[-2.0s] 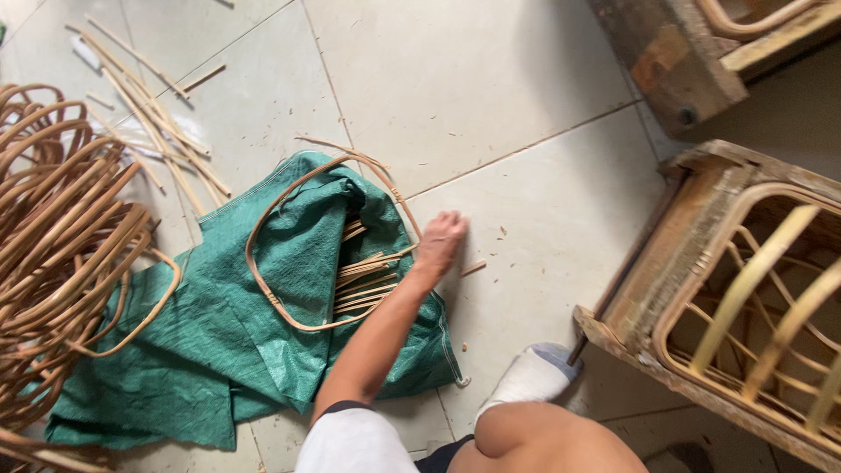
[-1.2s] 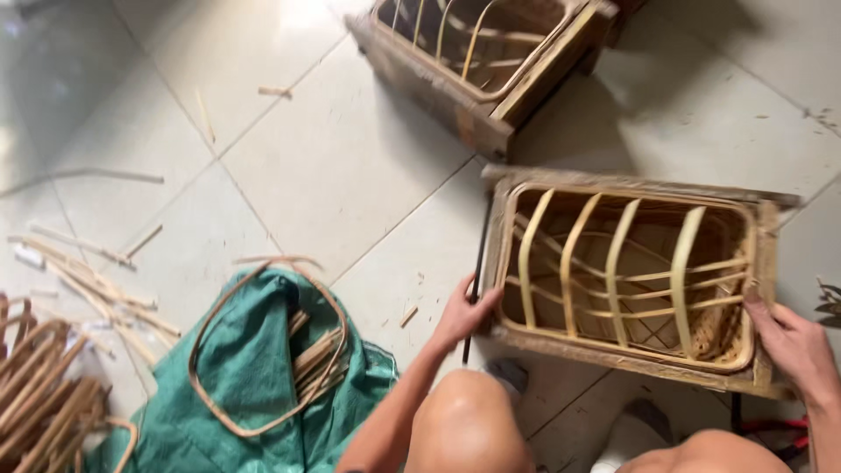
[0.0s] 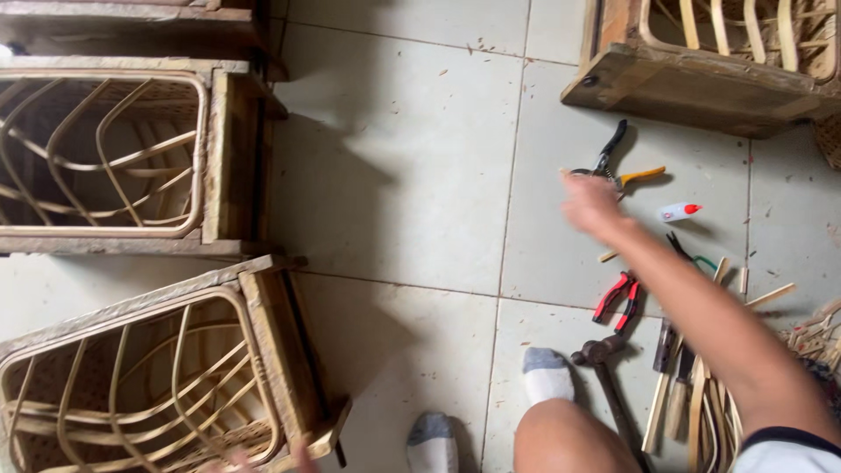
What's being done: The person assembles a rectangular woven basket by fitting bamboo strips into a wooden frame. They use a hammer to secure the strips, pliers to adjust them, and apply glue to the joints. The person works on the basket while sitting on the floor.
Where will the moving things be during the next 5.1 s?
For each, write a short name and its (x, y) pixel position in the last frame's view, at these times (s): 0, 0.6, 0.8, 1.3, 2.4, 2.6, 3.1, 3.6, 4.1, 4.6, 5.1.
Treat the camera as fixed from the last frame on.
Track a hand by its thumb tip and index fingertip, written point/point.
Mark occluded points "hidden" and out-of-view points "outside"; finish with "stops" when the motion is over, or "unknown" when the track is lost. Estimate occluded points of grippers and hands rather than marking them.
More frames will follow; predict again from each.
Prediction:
wooden mold with woven basket and bamboo braces: (155, 381) (203, 341) (208, 336) (214, 366) (210, 389) stops
wooden mold with woven basket and reddish end board: (716, 59) (716, 59) (716, 59) (716, 34) (575, 194) (558, 183) (536, 226) (542, 233) (549, 225) (543, 234) (539, 225)
ball-peen hammer: (608, 388) (608, 388) (608, 388) (608, 388) (607, 316) (607, 303) (697, 350) (685, 312) (633, 338) (609, 335) (531, 286)
pruning shears with black and yellow handles: (612, 168) (651, 160) (721, 158) (733, 152) stops
left hand: (311, 419)/(253, 416) (314, 371)/(272, 372) (310, 374)/(267, 378) (307, 393)/(262, 405) (461, 321)/(428, 284) (521, 295)/(500, 264) (526, 325)/(513, 308) (488, 323)/(474, 307) (473, 322)/(479, 324) (455, 333)/(473, 313) (448, 339)/(474, 317)
right hand: (569, 210)/(561, 181) (672, 179)/(672, 180) (703, 153)/(705, 143) (634, 25)/(672, 29) (638, 320)/(658, 285) (619, 334)/(637, 309) (710, 358)/(703, 356) (685, 325)/(674, 305) (635, 355)/(619, 323) (602, 353)/(577, 325) (529, 313)/(500, 286)

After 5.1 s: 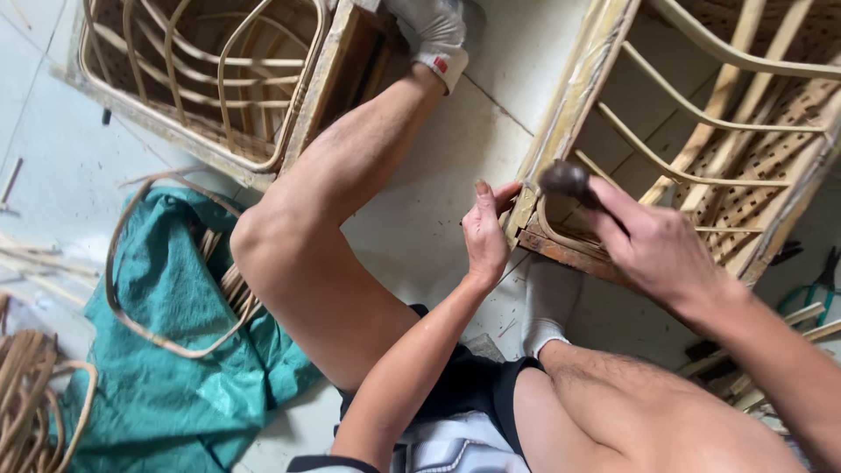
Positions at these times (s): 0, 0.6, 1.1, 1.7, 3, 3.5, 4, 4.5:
wooden mold with woven basket and reddish end board: (696, 138) (698, 143) (710, 135) (683, 131) (714, 131) (705, 147) (685, 166) (689, 165)
ball-peen hammer: (594, 204) (655, 106) (642, 84) outside outside (775, 331) (733, 359) (690, 354)
left hand: (477, 192)/(513, 191) (533, 213)/(520, 192) (545, 206)/(524, 177) (527, 204)/(512, 154) (561, 272)/(561, 236) (557, 279)/(558, 245) (550, 281)/(551, 248) (548, 281)/(549, 253)
right hand: (593, 223)/(589, 174) (645, 120)/(637, 87) (641, 93)/(630, 85) outside outside/(831, 177) (751, 339)/(747, 327) (711, 369)/(701, 355) (667, 362)/(675, 334)

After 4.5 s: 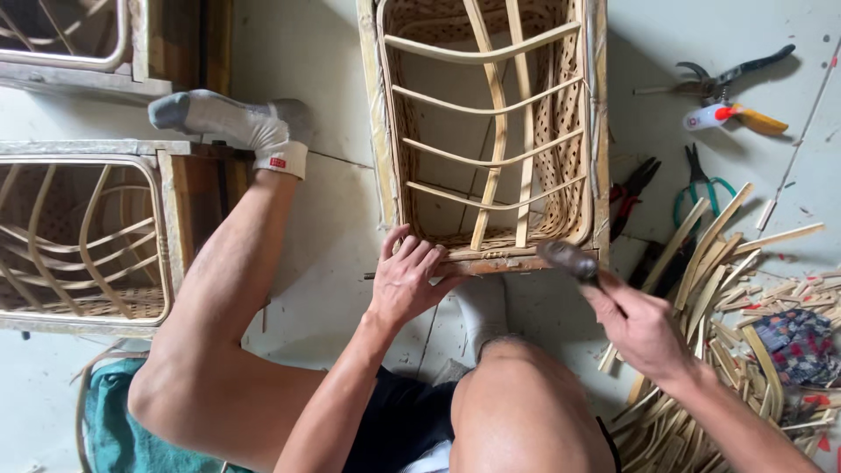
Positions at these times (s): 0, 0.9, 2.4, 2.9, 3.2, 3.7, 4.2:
wooden mold with woven basket and reddish end board: (489, 125) (497, 101) (520, 125) (512, 131) (507, 128) (502, 122) (499, 133)
ball-peen hammer: (594, 279) (587, 317) (569, 296) stops
red-handled pliers: (631, 194) (631, 194) (689, 186) (462, 218) (459, 210) (451, 203) (459, 166)
left hand: (462, 270)/(445, 247) (465, 263)/(453, 232) (413, 216)/(402, 195) (410, 218)/(398, 191) (412, 216)/(400, 186) (407, 208)/(395, 181) (409, 187)/(400, 168)
right hand: (600, 289)/(596, 260) (583, 333)/(597, 315) (679, 217)/(671, 222) (502, 247)/(497, 222) (503, 238)/(501, 219) (494, 230)/(505, 230) (507, 195)/(495, 185)

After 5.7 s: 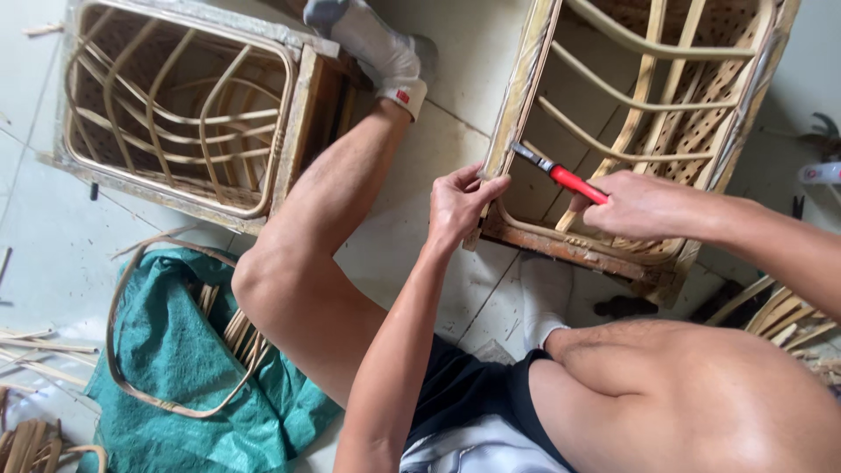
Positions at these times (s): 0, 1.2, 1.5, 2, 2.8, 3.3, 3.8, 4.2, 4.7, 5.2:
wooden mold with woven basket and reddish end board: (637, 125) (639, 122) (646, 124) (634, 120) (663, 100) (642, 105) (657, 74) (673, 110) (624, 117) (620, 124)
red-handled pliers: (562, 176) (573, 142) (578, 138) (558, 218) (677, 238) (686, 291) (764, 240) (814, 235) (821, 231) (672, 285)
left hand: (504, 181)/(493, 164) (499, 188)/(489, 168) (498, 196)/(487, 174) (513, 227)/(471, 200) (533, 235)/(495, 198) (543, 254)/(534, 223) (623, 243)/(615, 207) outside (512, 31)/(477, 24) (474, 101)/(439, 116)
right hand: (594, 216)/(589, 217) (606, 180)/(626, 191) (606, 177)/(619, 181) (603, 246)/(598, 243) (673, 277)/(665, 253) (647, 307)/(678, 299) (726, 251)/(743, 261) (770, 257)/(774, 260) (775, 251)/(773, 259) (653, 304)/(665, 309)

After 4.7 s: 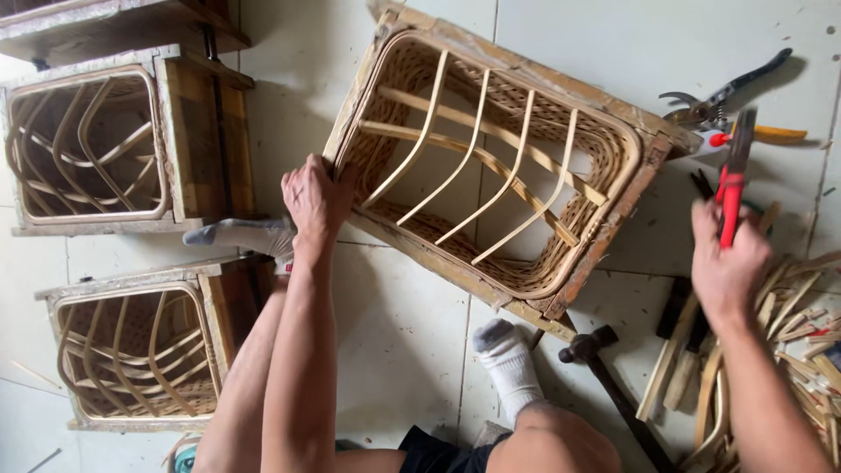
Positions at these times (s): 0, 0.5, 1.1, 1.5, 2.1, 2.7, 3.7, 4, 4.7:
wooden mold with woven basket and reddish end board: (493, 171) (485, 184) (476, 227) (455, 218) (472, 209) (467, 203) (427, 218) (435, 228) (423, 223)
ball-peen hammer: (610, 384) (610, 384) (610, 384) (652, 334) (360, 158) (359, 161) (327, 305) (378, 376) (494, 334)
red-handled pliers: (733, 184) (647, 276) (616, 305) stops
left hand: (356, 165)/(329, 174) (355, 230)/(340, 251) (373, 308)/(375, 335) (352, 285)/(316, 257) (346, 216)/(319, 210) (346, 217)/(316, 209) (332, 324)/(357, 304) (326, 329)/(358, 304) (399, 362)/(353, 320)
right hand: (703, 221)/(710, 226) (639, 305)/(657, 302) (604, 348)/(611, 334) (637, 311)/(636, 310) (389, 161)/(391, 149) (392, 161)/(389, 140) (371, 309)/(345, 281) (426, 375)/(388, 348) (535, 345)/(506, 313)

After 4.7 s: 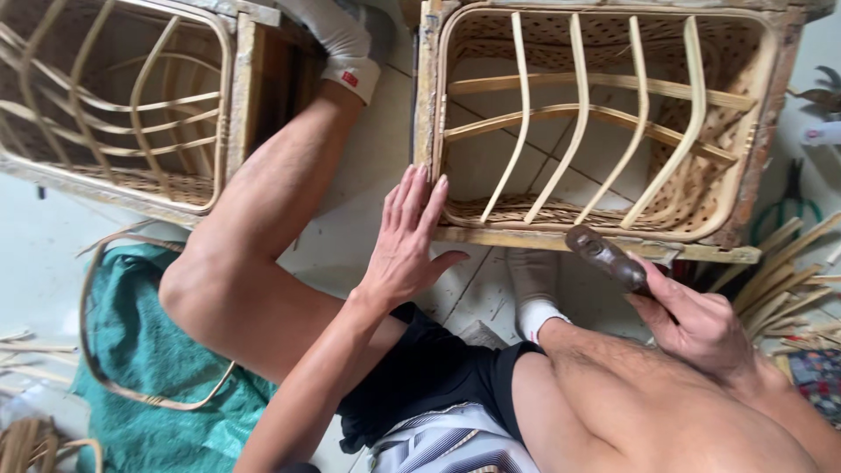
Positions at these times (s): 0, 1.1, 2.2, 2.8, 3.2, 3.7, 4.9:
wooden mold with woven basket and reddish end board: (602, 121) (574, 128) (566, 122) (568, 132) (571, 132) (596, 145) (605, 150)
ball-peen hammer: (628, 273) (654, 294) (797, 197) outside (824, 49) (811, 118) (609, 306)
left hand: (456, 254)/(442, 188) (469, 244)/(468, 216) (468, 243)/(469, 216) (466, 241)/(468, 213) (467, 244)/(466, 214) (476, 251)/(473, 224) (498, 41)/(499, 41)
right hand: (629, 298)/(632, 257) (640, 315)/(653, 287) (792, 208)/(788, 192) outside/(821, 142) (818, 50)/(790, 52) (796, 140)/(774, 149) (621, 345)/(628, 329)

